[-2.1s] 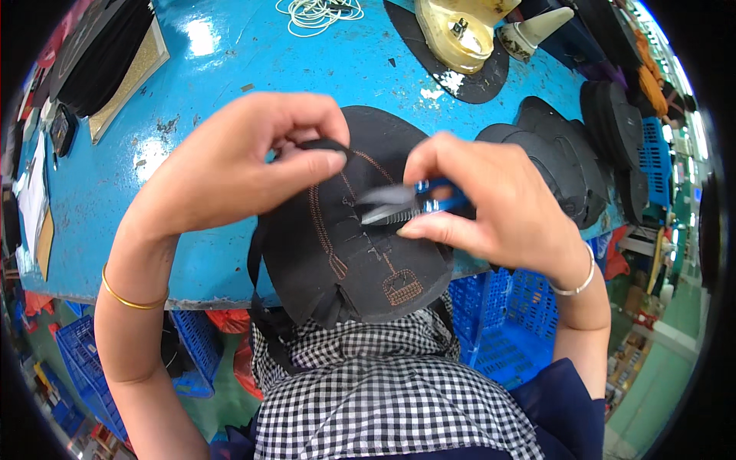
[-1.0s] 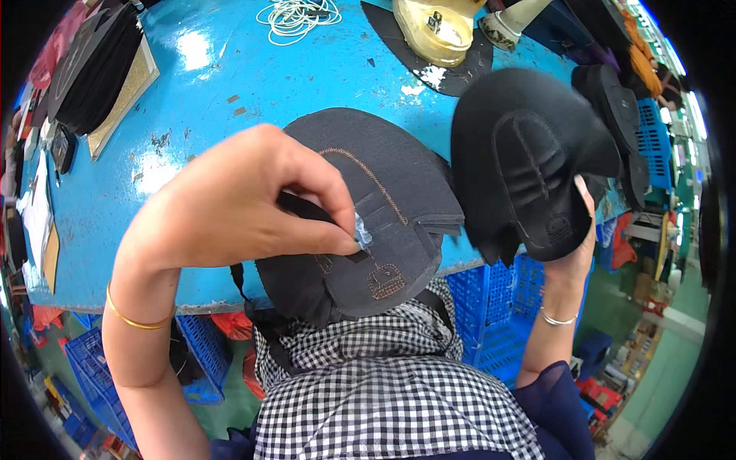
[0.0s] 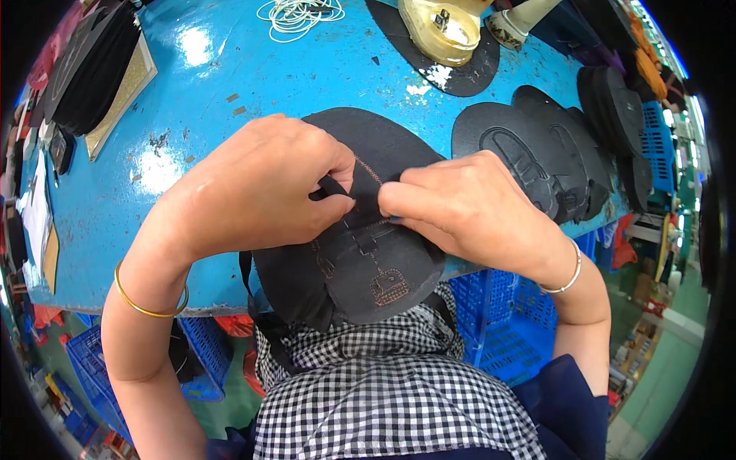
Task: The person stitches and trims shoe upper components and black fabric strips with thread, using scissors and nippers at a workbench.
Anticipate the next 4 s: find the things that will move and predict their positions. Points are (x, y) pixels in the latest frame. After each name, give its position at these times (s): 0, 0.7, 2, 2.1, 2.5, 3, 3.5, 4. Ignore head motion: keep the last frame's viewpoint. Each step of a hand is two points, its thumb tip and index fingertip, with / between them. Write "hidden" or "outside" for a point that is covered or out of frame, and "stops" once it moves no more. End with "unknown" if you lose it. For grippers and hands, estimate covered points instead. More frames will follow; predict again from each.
blue-handled thread snips: (389, 221) (347, 239) (392, 242) (404, 250) (395, 205) (389, 214) (526, 183) (592, 169)
long black fabric strip: (245, 267) (221, 251) (248, 269) (248, 271) (247, 269) (242, 270) (202, 268) (253, 289)
black shoe upper, orange stitching: (359, 219) (337, 215) (507, 150) (507, 150) (507, 150) (507, 150) (507, 150) hidden
black shoe upper, orange stitching: hidden hidden (355, 221) (355, 221) (355, 221) (355, 221) (360, 179) (522, 161)
left hand: (330, 201)/(324, 181) (289, 143)/(283, 140) (332, 209)/(321, 187) (330, 209)/(321, 187) (326, 199)/(319, 182) (319, 156)/(307, 158) (259, 142)/(258, 138) (358, 230)/(357, 217)
right hand: (401, 217)/(402, 202) (373, 241)/(379, 213) (415, 239)/(421, 228) (415, 240)/(421, 229) (395, 214)/(410, 192) (385, 230)/(396, 200) (421, 197)/(426, 166) (580, 178)/(574, 159)

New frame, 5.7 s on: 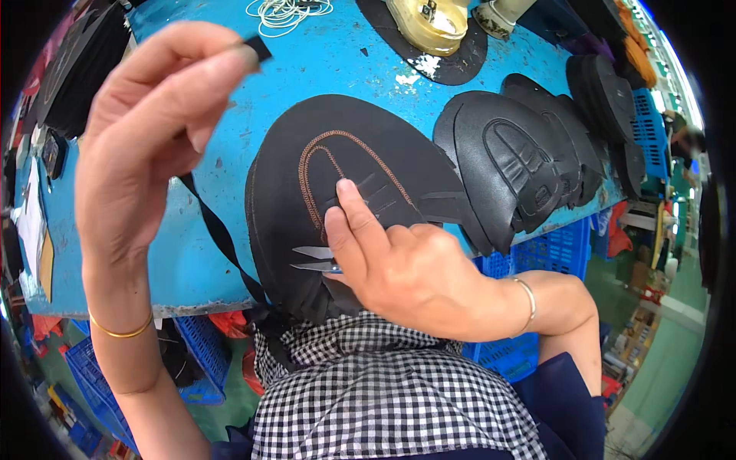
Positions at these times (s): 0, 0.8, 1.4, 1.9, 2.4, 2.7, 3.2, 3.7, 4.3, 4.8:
blue-handled thread snips: (324, 261) (361, 184) (364, 181) (383, 197) (406, 200) (394, 196) (430, 219) (397, 178) (369, 245) (345, 298)
long black fabric strip: (219, 232) hidden hidden hidden hidden hidden hidden hidden hidden (162, 297)
left hand: (224, 72)/(236, 79) (345, 282)/(351, 279) (346, 279)/(349, 276) (353, 282)/(351, 277) (354, 275)/(355, 272) (349, 279)/(346, 276) (353, 284)/(348, 281) (352, 276)/(349, 277) (321, 223)/(324, 216) (76, 247)/(80, 219)
right hand: (360, 247)/(355, 217) (364, 186)/(365, 167) (370, 186)/(365, 168) (391, 193)/(381, 179) (403, 206)/(391, 190) (387, 213)/(376, 188) (409, 234)/(392, 222) (371, 197)/(373, 179) (391, 193)/(380, 169) (377, 269)/(368, 240)

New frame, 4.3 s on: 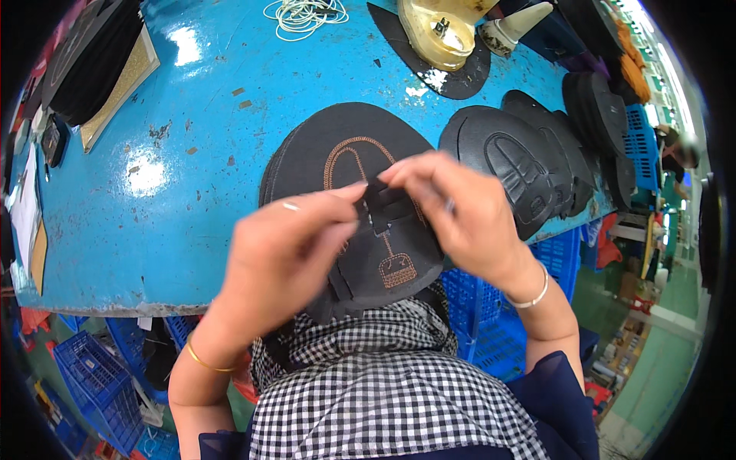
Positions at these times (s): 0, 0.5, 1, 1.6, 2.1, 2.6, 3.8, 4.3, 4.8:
blue-handled thread snips: (379, 249) (354, 301) (341, 310) (579, 198) (468, 204) (398, 241) (354, 243) (551, 181) (546, 181)
long black fabric strip: hidden (164, 295) (125, 288) (269, 248) (253, 246) (253, 251) (258, 205) (249, 274) (268, 272)
black shoe upper, orange stitching: (368, 209) (368, 209) (368, 209) (509, 180) (507, 164) (507, 164) (507, 164) hidden hidden
black shoe upper, orange stitching: hidden hidden hidden (380, 209) (380, 209) (380, 209) (360, 209) (480, 133) (505, 143)
left hand: (335, 226)/(338, 219) (76, 237)/(81, 208) unknown
right hand: (403, 199)/(395, 176) (385, 273)/(377, 245) (378, 273)/(368, 244) (568, 198)/(568, 186) (466, 210)/(469, 208) (416, 239)/(420, 229) (384, 236)/(384, 213) (502, 182)/(503, 160) (535, 185)/(531, 165)

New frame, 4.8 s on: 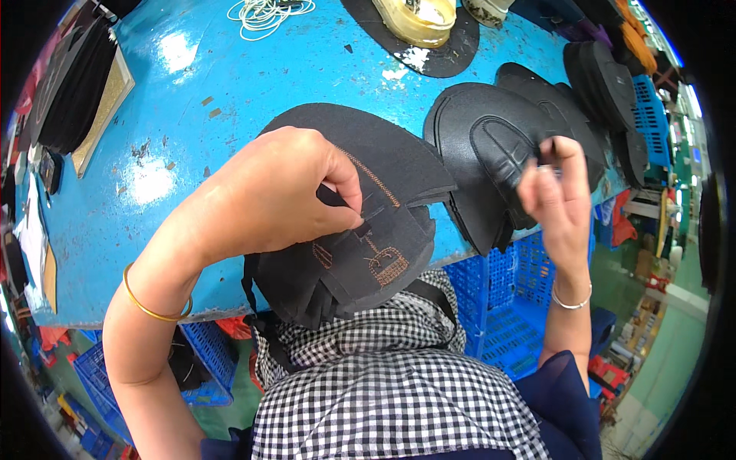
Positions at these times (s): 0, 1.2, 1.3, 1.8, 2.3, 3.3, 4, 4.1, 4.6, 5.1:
blue-handled thread snips: (549, 163) (383, 167) (373, 211) (497, 170) (565, 149) (367, 186) (301, 274) (326, 234) (599, 145) (385, 227)
long black fabric strip: (247, 282) (268, 173) (235, 247) (213, 288) (244, 285) (248, 288) (212, 265) (225, 292) (246, 283) (336, 215)
black shoe upper, orange stitching: (366, 213) (366, 213) (366, 213) (355, 155) (498, 154) (498, 154) (498, 154) (498, 154) hidden hidden
black shoe upper, black stitching: hidden hidden hidden (312, 241) (312, 241) (312, 241) (312, 241) (314, 213) (503, 146) (503, 146)
left hand: (346, 222)/(340, 209) (308, 178)/(307, 172) (281, 162)/(287, 163) (213, 144)/(212, 155) (332, 228)/(330, 218) (303, 199)/(296, 185) (188, 150)/(196, 157) (214, 170)/(214, 180) (332, 227)/(329, 218) (307, 202)/(299, 187)
right hand: (536, 168)/(531, 145) (377, 188)/(392, 160) (381, 216)/(377, 189) (421, 185)/(427, 157) (557, 153)/(548, 134) (362, 204)/(377, 171) (337, 254)/(339, 236) (346, 231)/(349, 213) (585, 154)/(575, 138) (402, 216)/(404, 204)

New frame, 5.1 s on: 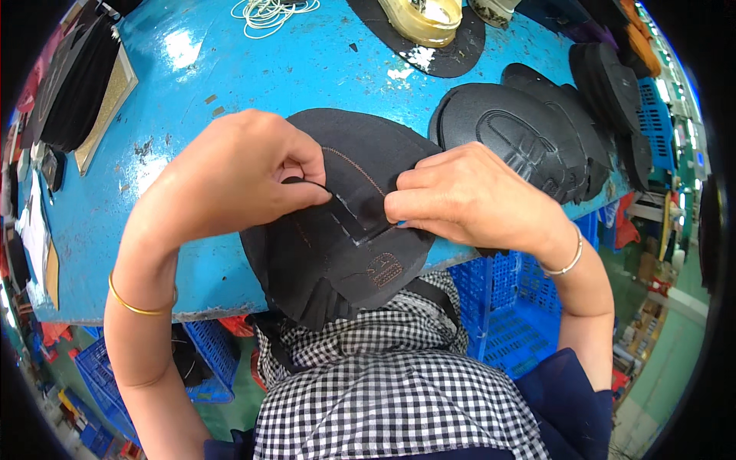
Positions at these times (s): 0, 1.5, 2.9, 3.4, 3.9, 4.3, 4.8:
blue-handled thread snips: (391, 227) (584, 145) (400, 347) (608, 315) hidden (431, 379) (461, 153)
long black fabric strip: (343, 214) (278, 305) (353, 353) (558, 216) hidden (352, 409) (254, 253)
black shoe upper, orange stitching: (347, 216) (497, 121) (548, 136) stops
left hand: (314, 200)/(307, 185) (302, 287)/(300, 291) (345, 356)/(338, 349) (313, 349)/(315, 348) unknown
right hand: (408, 217)/(411, 204) (548, 138)/(529, 135) (372, 385)/(374, 361) unknown

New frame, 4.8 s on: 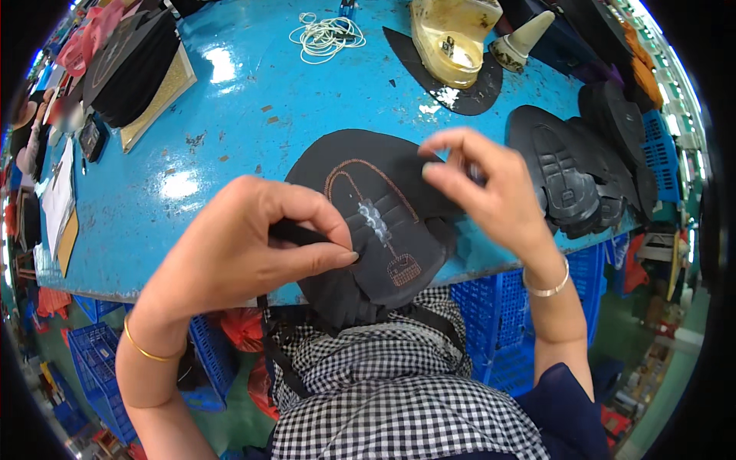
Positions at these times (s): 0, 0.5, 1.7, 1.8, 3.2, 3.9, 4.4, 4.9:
blue-handled thread snips: (473, 172) (453, 175) (403, 199) (395, 200) (553, 174) (371, 228) (379, 205) (390, 195)
long black fabric strip: (293, 235) (262, 277) (263, 266) (264, 265) (265, 288) (258, 273) (257, 276) (256, 287)
left hand: (342, 263)/(334, 257) (360, 240)/(360, 234) (340, 212)/(343, 198) (338, 211)/(342, 198) (354, 247)/(354, 233) (330, 218)/(331, 203) stops
right hand: (423, 179)/(431, 158) (423, 211)/(444, 180) (399, 222)/(412, 197) (394, 220)/(409, 194) (543, 186)/(535, 167) (401, 218)/(398, 207) (382, 221)/(391, 188) (388, 209)/(405, 183)

